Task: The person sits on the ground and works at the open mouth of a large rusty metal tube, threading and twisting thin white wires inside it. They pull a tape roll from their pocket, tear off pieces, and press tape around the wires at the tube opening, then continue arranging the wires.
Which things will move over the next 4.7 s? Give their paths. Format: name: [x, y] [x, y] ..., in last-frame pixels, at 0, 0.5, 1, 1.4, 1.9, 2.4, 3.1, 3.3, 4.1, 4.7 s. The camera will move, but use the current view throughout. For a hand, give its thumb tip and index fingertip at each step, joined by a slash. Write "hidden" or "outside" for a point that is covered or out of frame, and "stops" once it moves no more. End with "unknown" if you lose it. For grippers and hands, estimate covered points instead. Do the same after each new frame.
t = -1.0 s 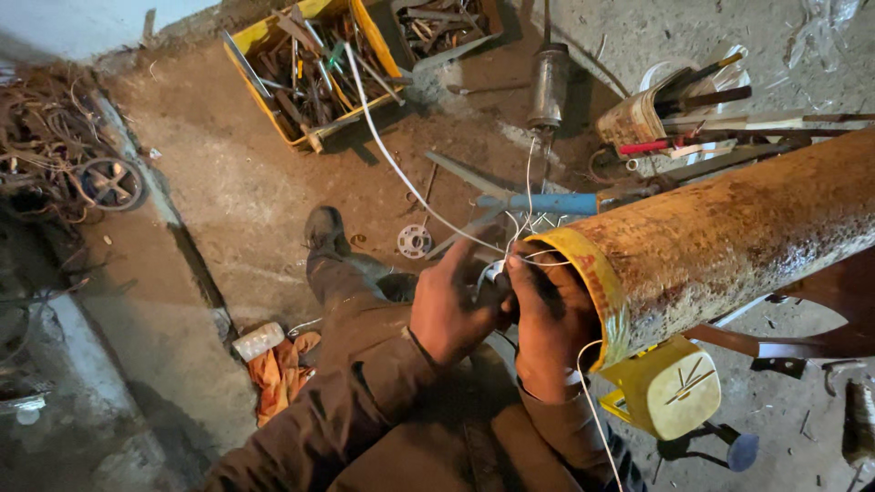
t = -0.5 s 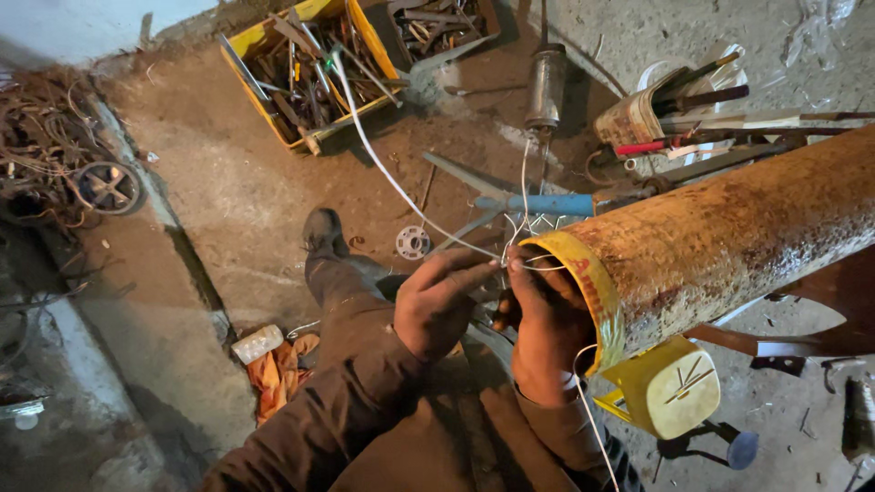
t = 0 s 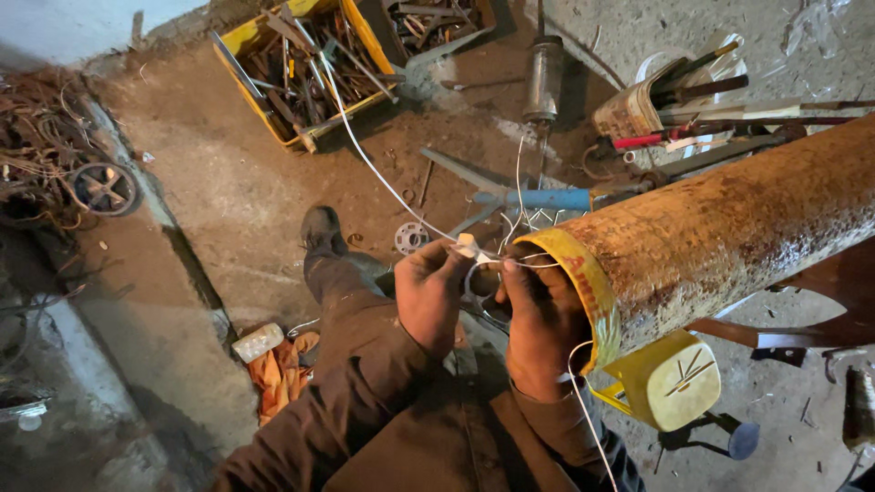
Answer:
white tape roll: [484, 283] [486, 294] [483, 285] [485, 289] [488, 294] [483, 297] [468, 283] [481, 297] [459, 299] hidden
left hand: [464, 249]/[479, 251] [479, 254]/[490, 235] [487, 297]/[469, 231] [478, 282]/[481, 249] [465, 299]/[474, 275] [470, 259]/[481, 269] [480, 297]/[454, 243] [454, 269]/[456, 247] [474, 304]/[459, 249] [479, 281]/[485, 278]
right hand: [508, 266]/[505, 257] [493, 267]/[498, 261] [507, 266]/[511, 256] [512, 262]/[508, 252] [501, 265]/[503, 259] [499, 273]/[498, 266] [496, 274]/[508, 265] [494, 274]/[507, 264] [486, 280]/[489, 275] [471, 303]/[481, 289]

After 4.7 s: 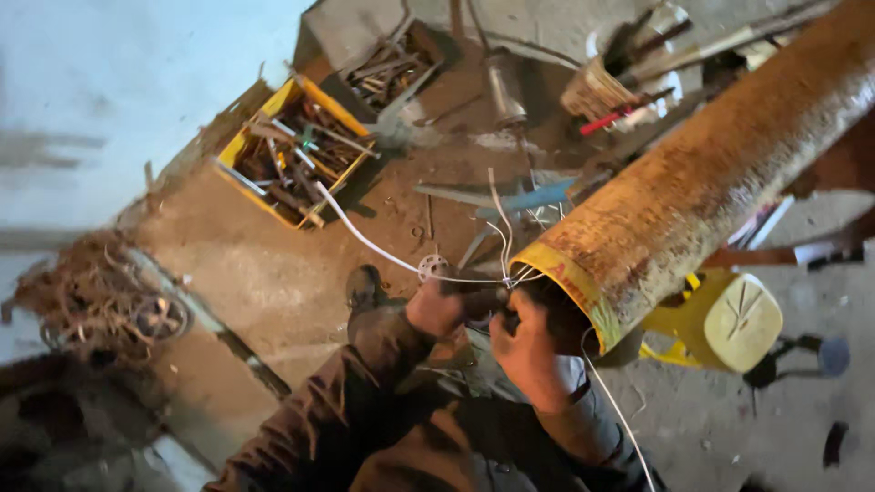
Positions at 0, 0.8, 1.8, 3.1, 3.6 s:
thin white wires: [507, 282] [501, 287] [489, 294] [462, 331] [466, 335]
left hand: [497, 296]/[503, 291] [495, 305]/[497, 301] [467, 322]/[488, 302] [453, 301]/[469, 304] [447, 302]/[455, 312]
right hand: [498, 315]/[503, 301] [485, 342]/[492, 329] [473, 316]/[491, 301] [458, 392]/[460, 368] [646, 279]/[606, 269]

